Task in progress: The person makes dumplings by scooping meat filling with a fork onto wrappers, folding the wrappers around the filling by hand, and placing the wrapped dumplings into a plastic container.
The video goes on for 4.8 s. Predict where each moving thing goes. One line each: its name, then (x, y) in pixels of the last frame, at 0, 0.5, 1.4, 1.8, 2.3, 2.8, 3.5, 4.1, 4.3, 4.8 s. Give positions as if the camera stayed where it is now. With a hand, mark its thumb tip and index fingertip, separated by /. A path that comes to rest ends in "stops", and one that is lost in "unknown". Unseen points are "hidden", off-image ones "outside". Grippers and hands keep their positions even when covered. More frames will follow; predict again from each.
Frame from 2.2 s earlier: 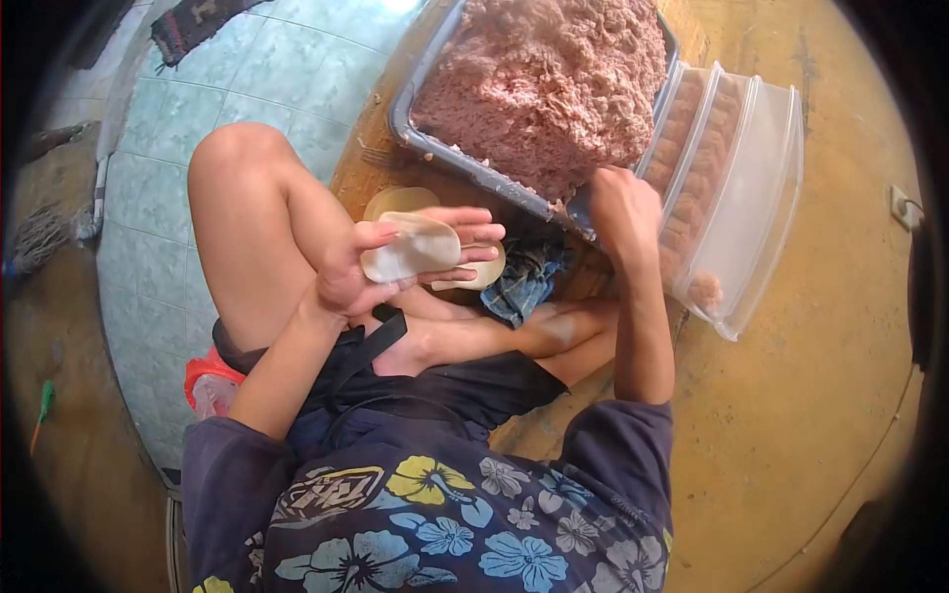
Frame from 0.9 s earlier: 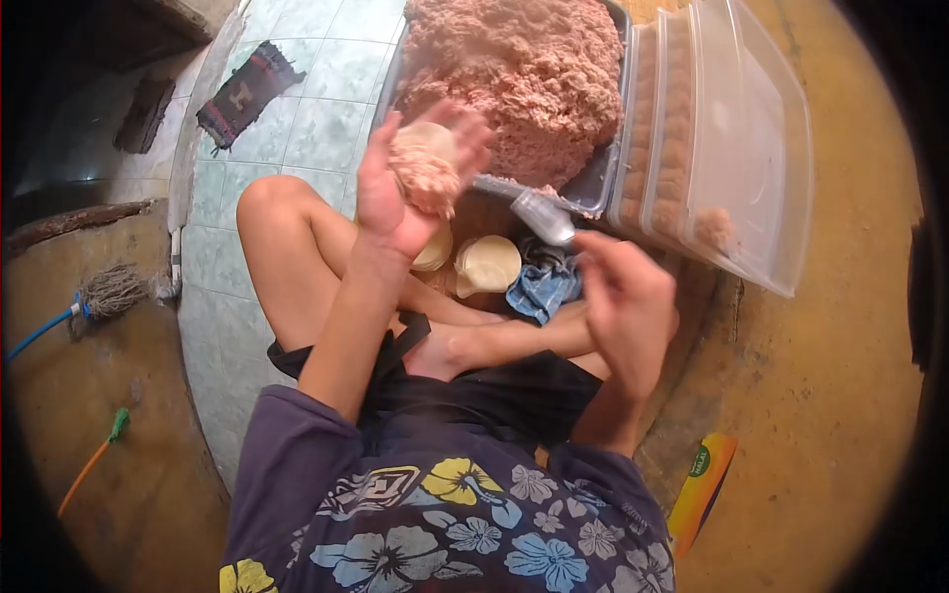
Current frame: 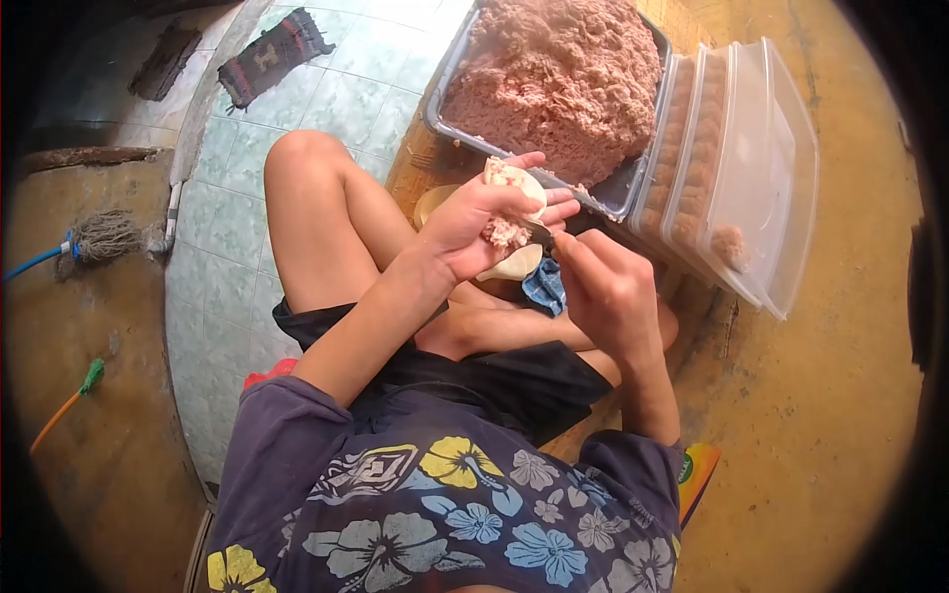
metal fork: (555, 242) (567, 190) (443, 246) (335, 259) (478, 266) (571, 134) (573, 222) (542, 235) (521, 241) (559, 231)
round dumpling wrapper: (512, 202) (488, 182) (251, 230) (203, 300) (414, 257) (453, 228) (512, 207) (509, 204) (488, 188) (508, 196)
left hand: (534, 194)/(546, 158) (450, 113)/(521, 133) (186, 218)/(266, 139) (166, 280)/(186, 237) (392, 182)/(480, 198) (437, 180)/(477, 181) (503, 136)/(561, 152) (552, 235)/(538, 121) (546, 223)/(506, 102) (569, 238)/(557, 104)
right hand: (563, 257)/(552, 237) (567, 203)/(572, 199) (462, 252)/(451, 245) (348, 267)/(343, 266) (490, 268)/(492, 267) (574, 128)/(578, 132) (567, 221)/(572, 221) (551, 251)/(547, 241) (520, 251)/(518, 241) (545, 243)/(535, 238)

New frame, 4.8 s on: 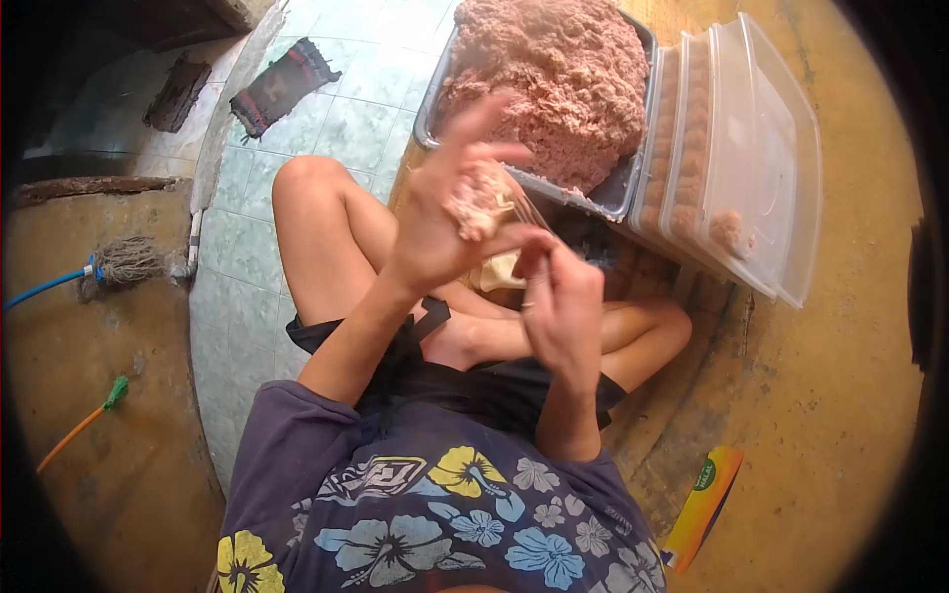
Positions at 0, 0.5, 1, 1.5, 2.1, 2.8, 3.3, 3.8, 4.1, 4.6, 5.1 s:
metal fork: (540, 230) (485, 254) (497, 234) (649, 202) (561, 152) (533, 177) (652, 208) (641, 204) (654, 226) (699, 252) (608, 244)
round dumpling wrapper: (479, 199) (449, 153) (457, 175) (457, 185) (449, 156) (481, 157) (544, 179) (545, 159) (600, 197) (573, 206) (500, 201)
left hand: (546, 235)/(516, 105) (487, 153)/(490, 98) (499, 193)/(466, 89) (502, 218)/(503, 115) (467, 162)/(462, 92) (508, 175)/(514, 88) (562, 235)/(598, 114) (583, 207)/(609, 114) (630, 225)/(655, 126) (603, 230)/(617, 126) (532, 230)/(550, 138)
right hand: (526, 243)/(518, 240) (476, 259)/(491, 286) (489, 254)/(493, 259) (631, 197)/(633, 200) (564, 146)/(572, 157) (547, 173)/(546, 170) (656, 208)/(659, 202) (653, 204)/(654, 204) (670, 228)/(671, 231) (715, 267)/(706, 272) (618, 254)/(615, 231)

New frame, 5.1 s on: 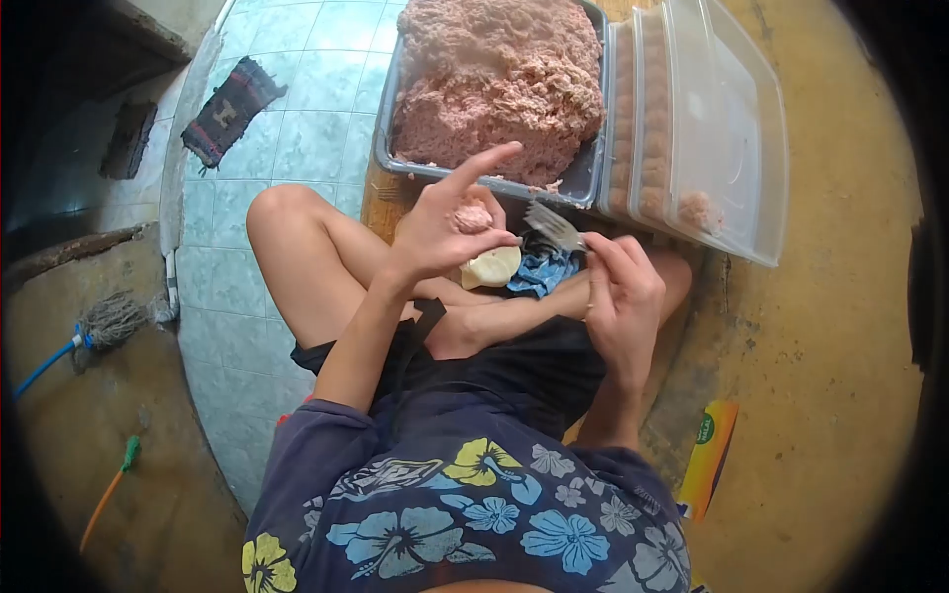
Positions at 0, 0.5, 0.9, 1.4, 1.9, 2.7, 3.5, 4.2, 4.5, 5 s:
metal fork: (581, 246) (585, 171) (552, 179) (552, 179) (552, 179) (511, 132) (447, 135) (469, 158) (454, 160) (580, 204)
round dumpling wrapper: (472, 218) (456, 188) (565, 207) (722, 225) stops
round dumpling wrapper: hidden hidden hidden (438, 236) (437, 242) (396, 231) (385, 228) (373, 202) (367, 222) (464, 207)
left hand: (506, 244)/(512, 151) (507, 204)/(500, 119) (597, 243)/(555, 118) (433, 248)/(433, 232) (441, 229)/(435, 228) (374, 214)/(404, 177) (357, 205)/(381, 172) (321, 173)/(380, 143) (321, 195)/(375, 165) (416, 151)/(501, 149)
right hand: (592, 256)/(586, 235) (590, 178)/(587, 176) (561, 231)/(574, 192) (747, 206)/(723, 209) (568, 183)/(579, 184) (521, 131)/(525, 135) (459, 141)/(460, 144) (477, 146)/(478, 144) (458, 153)/(469, 158) (568, 205)/(575, 199)

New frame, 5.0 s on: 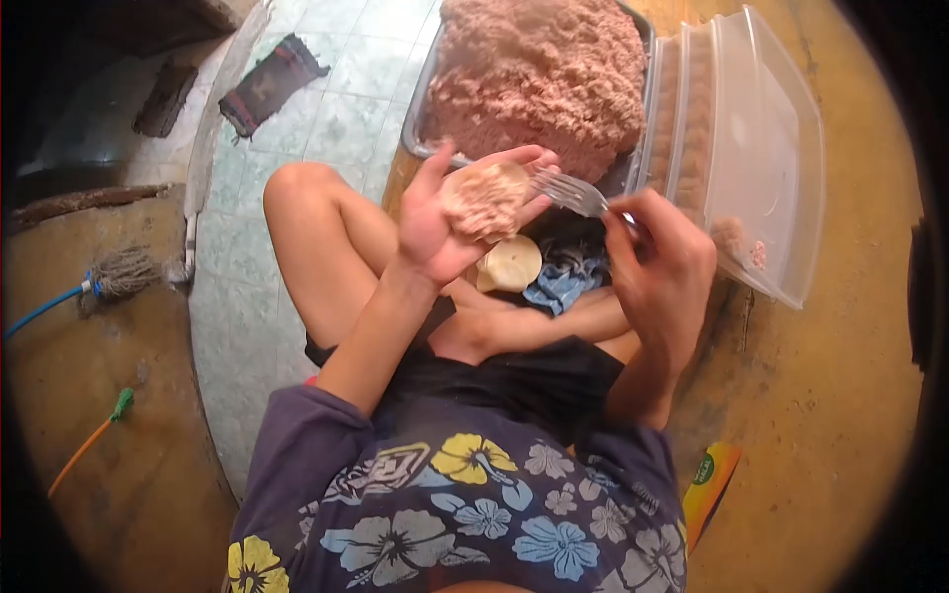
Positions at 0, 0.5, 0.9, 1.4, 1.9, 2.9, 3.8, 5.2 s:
metal fork: (609, 211) (606, 242) (547, 245) (560, 218) (499, 220) (572, 136) (568, 198) (584, 159)
round dumpling wrapper: (486, 200) (504, 219) (472, 213) (470, 186) (458, 167) (390, 171) (433, 193) (759, 258)
left hand: (442, 135)/(532, 145) (558, 239)/(558, 143) (550, 224)/(533, 126) (537, 229)/(487, 96) (505, 203)/(477, 95) (425, 199)/(383, 85) (485, 231)/(497, 126) (451, 246)/(448, 240)
right hand: (596, 210)/(604, 205) (605, 249)/(604, 240) (549, 263)/(544, 248) (527, 233)/(516, 220) (488, 231)/(491, 239) (580, 127)/(581, 125) (578, 205)/(584, 200) (595, 177)/(606, 179)

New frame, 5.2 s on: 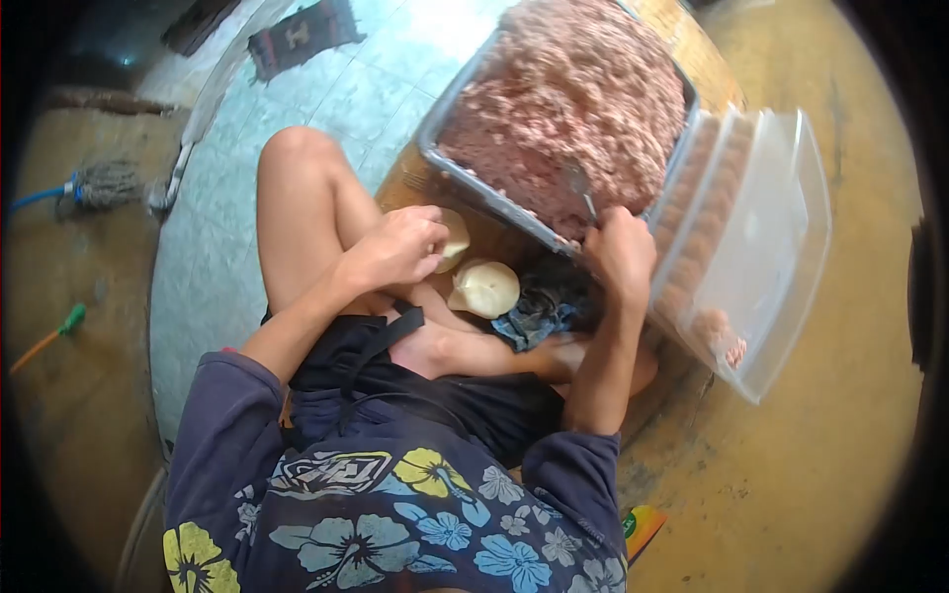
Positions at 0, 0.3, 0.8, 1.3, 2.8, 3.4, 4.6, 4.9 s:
metal fork: (590, 208) (529, 172) (462, 146) (487, 159) (473, 202) (456, 128) (599, 291) (570, 323)
round dumpling wrapper: (448, 236) (419, 236) (383, 203) (368, 197) (404, 198) (377, 224) (454, 244) (439, 245)
left hand: (434, 257)/(433, 250) (416, 260)/(408, 258) (342, 191)/(417, 162) (347, 170)/(405, 146) (381, 132)/(455, 151) (351, 173)/(412, 174) (434, 182)/(503, 202) (425, 178)/(490, 205)
right hand: (596, 229)/(605, 233) (549, 204)/(542, 190) (477, 150)/(484, 156) (496, 161)/(497, 162) (486, 201)/(490, 197) (476, 125)/(480, 126) (602, 299)/(602, 299) (569, 335)/(564, 333)

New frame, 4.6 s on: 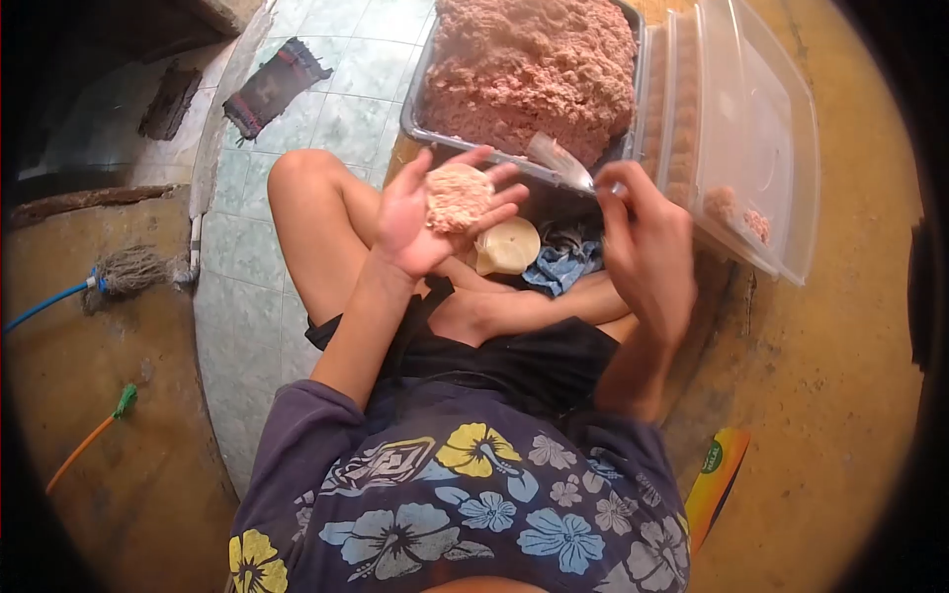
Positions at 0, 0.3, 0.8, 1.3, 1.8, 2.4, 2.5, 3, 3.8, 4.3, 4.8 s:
metal fork: (596, 187) (591, 243) (569, 220) (604, 202) (525, 194) (531, 203) (529, 199) (552, 195) (485, 117) (536, 152) (552, 105)
round dumpling wrapper: (458, 197) (447, 204) (510, 206) (514, 192) (485, 170) (486, 183) (467, 146) (437, 111) (426, 132) (459, 137) (453, 147)
left hand: (424, 149)/(490, 149) (416, 149)/(481, 157) (485, 150)/(546, 158) (537, 207)/(549, 116) (559, 197)/(521, 81) (559, 210)/(519, 47) (536, 166)/(485, 40) (499, 124)/(461, 23) (452, 140)/(454, 61) (499, 161)/(508, 89) (486, 167)/(453, 71)
right hand: (601, 193)/(602, 195) (593, 255)/(589, 256) (572, 226)/(575, 229) (608, 218)/(605, 205) (541, 229)/(527, 214) (518, 224)/(513, 222) (519, 213)/(530, 224) (546, 207)/(553, 207) (500, 105)/(508, 104) (548, 147)/(558, 144) (559, 109)/(564, 112)

